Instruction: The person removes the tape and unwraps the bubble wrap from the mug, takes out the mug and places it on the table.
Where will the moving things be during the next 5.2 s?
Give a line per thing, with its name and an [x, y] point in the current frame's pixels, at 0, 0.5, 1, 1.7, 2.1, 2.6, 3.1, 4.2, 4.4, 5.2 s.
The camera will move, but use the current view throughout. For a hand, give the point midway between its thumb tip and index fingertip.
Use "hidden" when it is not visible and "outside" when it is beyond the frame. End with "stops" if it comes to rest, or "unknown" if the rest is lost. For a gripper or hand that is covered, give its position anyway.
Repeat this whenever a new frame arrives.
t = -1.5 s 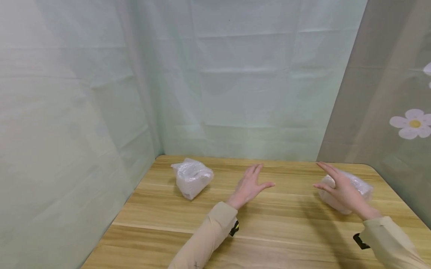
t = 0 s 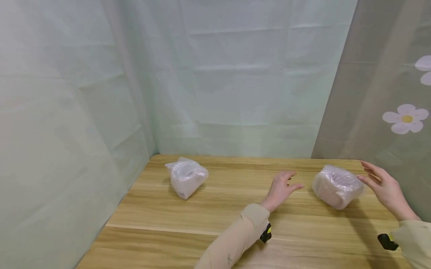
clear bubble wrap sheet: [337, 187] [337, 187] [337, 187] [337, 186] [336, 186] [332, 188] [324, 189] [311, 190] [308, 191] [300, 190]
pink mug: [337, 189] [337, 189] [337, 189] [337, 188] [336, 188] [331, 189] [324, 191] [311, 192] [308, 192] [300, 191]
left hand: [294, 180] [304, 184] [311, 183] [317, 182] [315, 183] [313, 184] [307, 185] [294, 184] [291, 184] [283, 184]
right hand: [355, 168] [358, 172] [356, 176] [354, 180] [351, 180] [346, 183] [337, 182] [323, 183] [320, 183] [312, 183]

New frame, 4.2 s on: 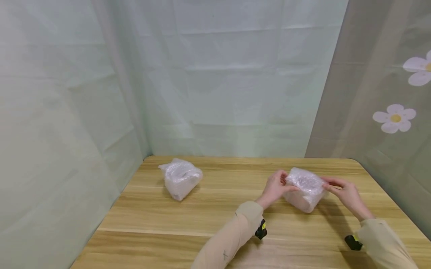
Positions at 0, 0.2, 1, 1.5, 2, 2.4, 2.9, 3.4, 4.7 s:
clear bubble wrap sheet: [304, 190] [302, 190] [294, 189] [288, 190] [282, 190] [279, 190] [273, 189] [267, 188] [256, 186]
pink mug: [304, 191] [302, 192] [294, 191] [288, 191] [282, 191] [279, 191] [273, 190] [267, 189] [256, 187]
left hand: [288, 184] [285, 184] [277, 184] [271, 184] [265, 184] [262, 184] [256, 184] [249, 183] [238, 182]
right hand: [317, 183] [314, 182] [305, 182] [299, 182] [292, 182] [289, 182] [283, 181] [276, 180] [264, 178]

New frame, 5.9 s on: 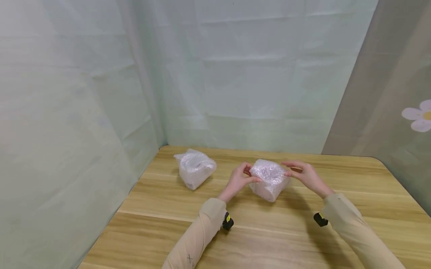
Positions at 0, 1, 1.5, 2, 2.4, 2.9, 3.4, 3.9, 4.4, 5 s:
left hand: [250, 175] [248, 174] [248, 181] [251, 185] stops

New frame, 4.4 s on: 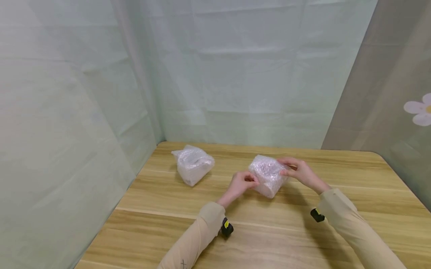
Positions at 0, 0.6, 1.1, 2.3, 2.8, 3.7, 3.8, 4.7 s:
left hand: [250, 184] [249, 184] [243, 174] [247, 168] [247, 168] [251, 169] stops
right hand: [272, 167] [273, 168] [272, 168] [273, 167] [273, 168] [277, 164] [278, 163] [285, 159]

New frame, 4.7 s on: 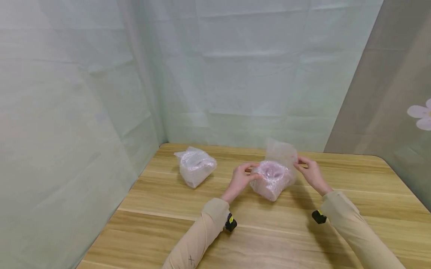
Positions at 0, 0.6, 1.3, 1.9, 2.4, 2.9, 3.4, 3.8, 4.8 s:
right hand: [288, 162] [293, 164] [292, 165] [293, 166] [287, 170] [282, 173] [279, 176] [277, 178] [276, 179]

